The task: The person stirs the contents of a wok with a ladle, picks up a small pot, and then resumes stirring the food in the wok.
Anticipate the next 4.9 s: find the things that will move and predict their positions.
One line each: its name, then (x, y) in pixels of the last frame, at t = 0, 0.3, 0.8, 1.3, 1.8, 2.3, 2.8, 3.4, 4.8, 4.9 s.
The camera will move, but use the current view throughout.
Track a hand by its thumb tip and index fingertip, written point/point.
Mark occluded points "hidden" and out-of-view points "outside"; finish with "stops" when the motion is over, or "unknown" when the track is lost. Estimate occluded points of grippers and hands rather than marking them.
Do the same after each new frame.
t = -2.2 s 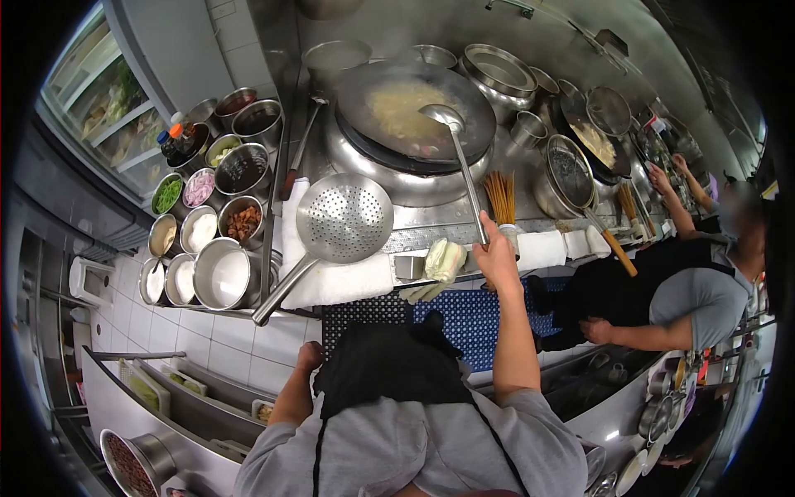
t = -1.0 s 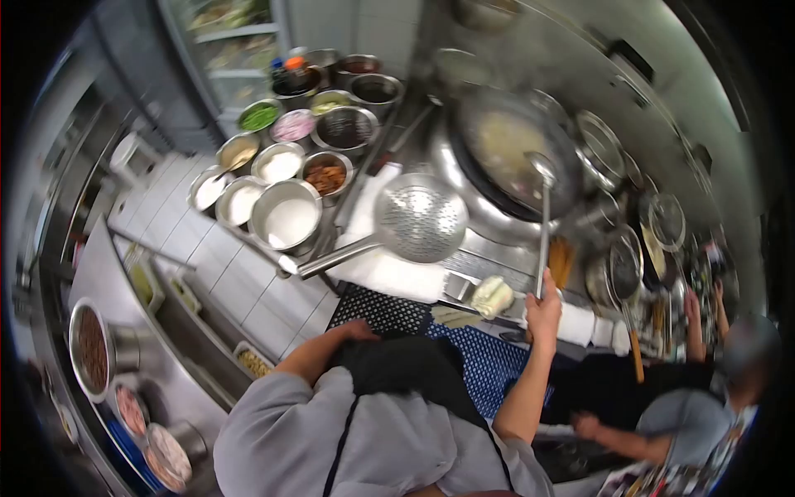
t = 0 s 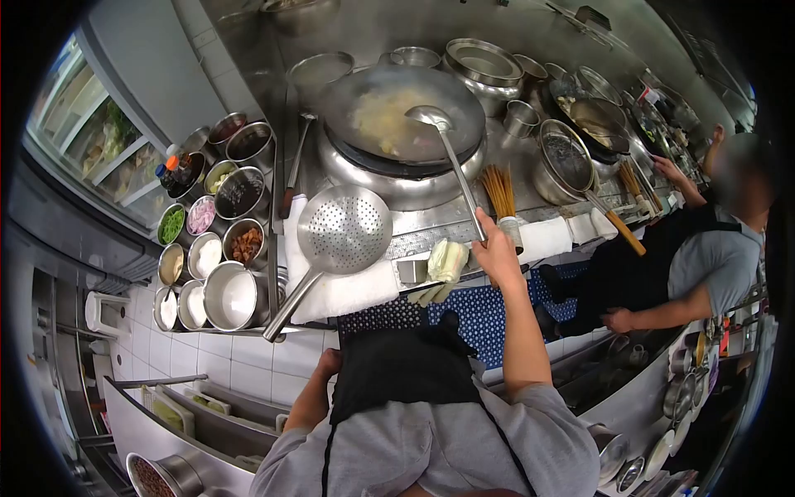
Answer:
left hand: (342, 355)/(342, 360) (340, 362)/(340, 366) (340, 358)/(340, 362) (342, 366)/(340, 367) (344, 361)/(344, 363) (342, 363)/(341, 364) (359, 349)/(358, 352) (422, 371)/(420, 370) stops
right hand: (480, 242)/(483, 211) (480, 243)/(483, 210) (480, 243)/(482, 210) (488, 235)/(487, 202) (486, 206)/(478, 175) (498, 241)/(510, 203) (482, 355)/(488, 340) (519, 389)/(526, 379) (574, 397)/(574, 398) (575, 397)/(575, 397)

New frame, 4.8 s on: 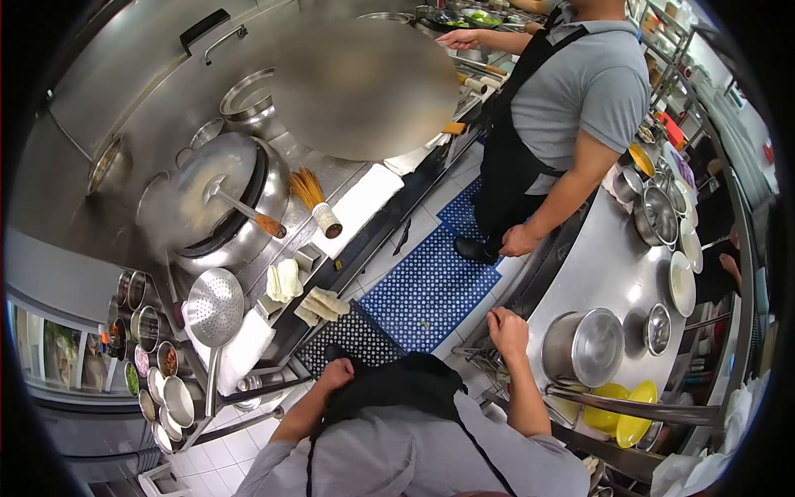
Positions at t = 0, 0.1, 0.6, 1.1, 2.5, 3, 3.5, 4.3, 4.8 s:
left hand: (352, 376)/(350, 375) (351, 377)/(351, 376) (365, 377)/(360, 378) (356, 370)/(358, 373) (339, 350)/(331, 348) (328, 343)/(327, 343) (358, 350)/(360, 352) (344, 370)/(342, 370) (309, 376)/(311, 377)
right hand: (492, 316)/(496, 314) (492, 314)/(496, 313) (491, 316)/(495, 315) (491, 316)/(496, 316) (496, 314)/(501, 320) (492, 318)/(495, 326) (494, 325)/(496, 328) (401, 331)/(406, 327) (233, 233)/(230, 218)

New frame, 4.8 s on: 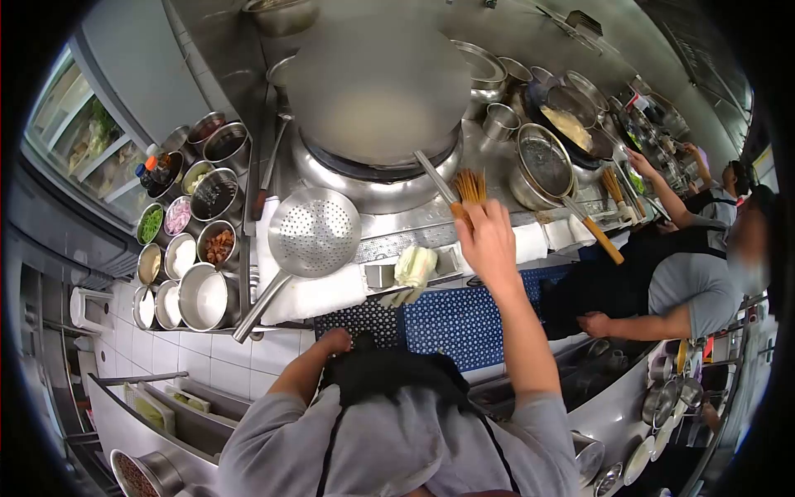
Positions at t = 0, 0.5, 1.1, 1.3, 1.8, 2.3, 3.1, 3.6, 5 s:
long steel ladle with wooden handle: (430, 170) (428, 165) (424, 131) (414, 127) (407, 154) (440, 171) (396, 155) (427, 170) (432, 148)
left hand: (347, 348)/(348, 349) (328, 354)/(325, 357) (324, 343)/(321, 345) (319, 355)/(319, 357) (321, 347)/(320, 348) (330, 343)/(326, 345) (317, 358)/(318, 357) (323, 340)/(321, 341) (320, 347)/(317, 346)
right hand: (464, 220)/(471, 203) (452, 204)/(451, 177) (421, 150)/(422, 142) (415, 140)/(413, 142) (420, 175)/(416, 174) (457, 205)/(456, 183) (415, 157)/(408, 166) (449, 187)/(438, 185) (430, 170)/(442, 156)

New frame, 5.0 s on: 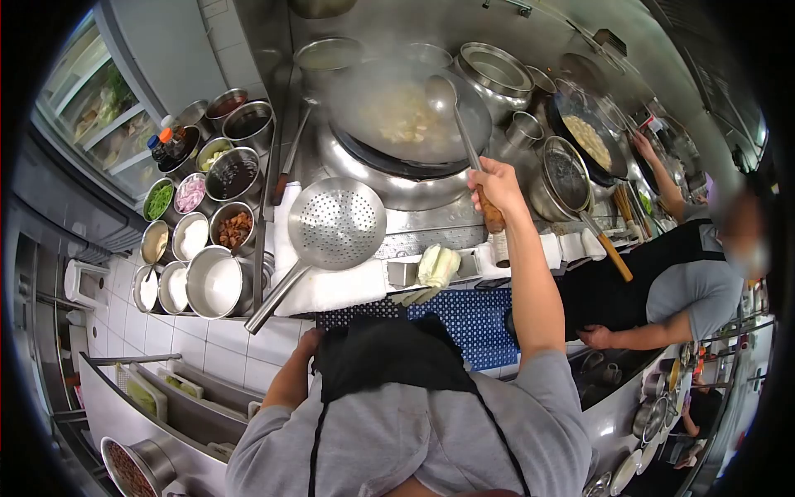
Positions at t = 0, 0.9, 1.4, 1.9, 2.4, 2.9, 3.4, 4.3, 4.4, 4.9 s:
long steel ladle with wooden handle: (471, 152) (452, 161) (473, 159) (475, 156) (451, 155) (480, 179) (470, 171) (478, 168) (479, 163) (443, 156)
right hand: (472, 174)/(481, 160) (477, 175)/(462, 177) (479, 196)/(482, 171) (475, 180)/(483, 159) (462, 179)/(463, 156) (507, 216)/(497, 188) (483, 197)/(482, 178) (479, 197)/(487, 175) (479, 190)/(485, 171) (449, 156)/(449, 160)

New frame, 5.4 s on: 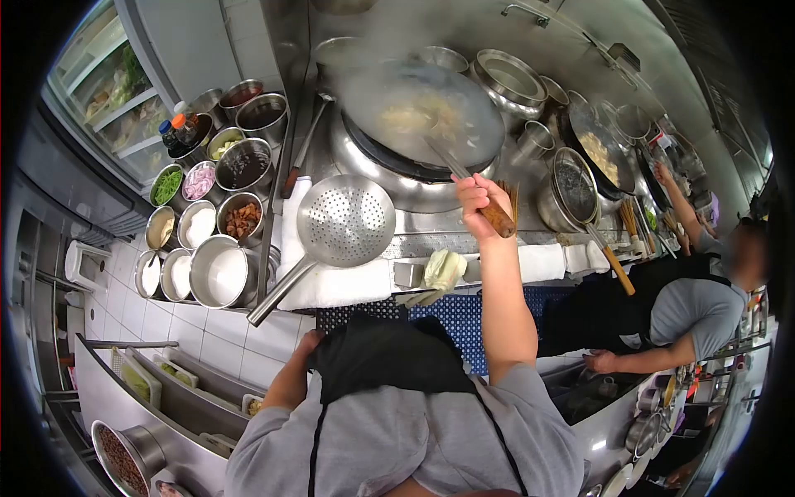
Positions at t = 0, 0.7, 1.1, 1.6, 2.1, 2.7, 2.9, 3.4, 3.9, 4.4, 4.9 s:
long steel ladle with wooden handle: (456, 165) (487, 159) (477, 172) (486, 188) (463, 149) (448, 163) (450, 165) (467, 160) (476, 159) (477, 174) (458, 144)
left hand: (326, 337)/(324, 337) (320, 333)/(319, 333) (320, 338)/(314, 340) (333, 331)/(322, 337) (371, 320)/(372, 322) outside/(384, 489) (351, 475)/(368, 448) (392, 323)/(385, 323) (331, 340)/(319, 348) (327, 333)/(324, 335) (321, 346)/(317, 349)
right hand: (480, 176)/(456, 176) (498, 186)/(494, 173) (481, 217)/(488, 191) (496, 221)/(499, 196) (463, 162)/(466, 159) (466, 159)/(442, 163) (470, 162)/(443, 165) (486, 171)/(480, 175) (483, 200)/(488, 174) (486, 205)/(485, 182) (461, 160)/(460, 155)

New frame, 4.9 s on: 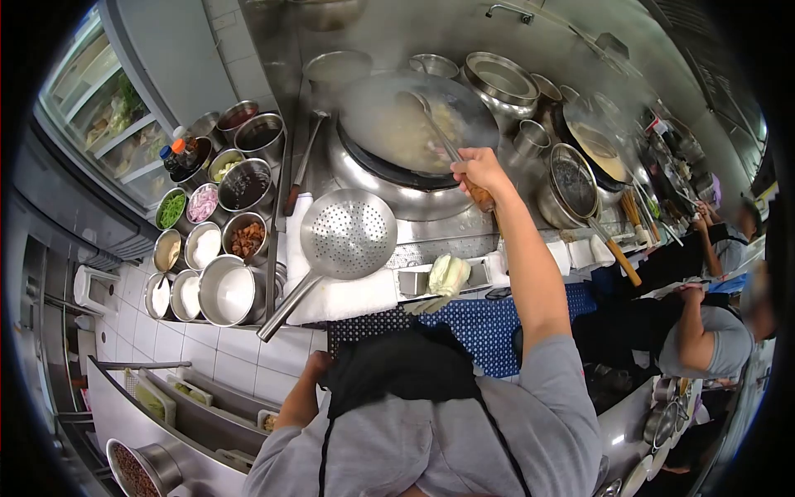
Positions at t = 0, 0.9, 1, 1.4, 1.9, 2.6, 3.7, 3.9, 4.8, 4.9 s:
long steel ladle with wooden handle: (451, 150) (481, 178) (486, 177) (480, 171) (480, 193) (508, 214) stops
left hand: (333, 358)/(329, 362) (338, 353)/(338, 353) (337, 359)/(336, 359) (336, 350)/(334, 352) (338, 349)/(332, 351) (364, 357)/(363, 358) (465, 392)/(461, 399) (429, 382)/(424, 383) (424, 376)/(423, 375) (409, 376)/(405, 373)
right hand: (455, 166)/(454, 161) (499, 194)/(491, 193) (499, 195)/(493, 187) (486, 215)/(492, 189) (493, 228)/(497, 202) (457, 369)/(459, 368) (566, 414)/(570, 411) stops

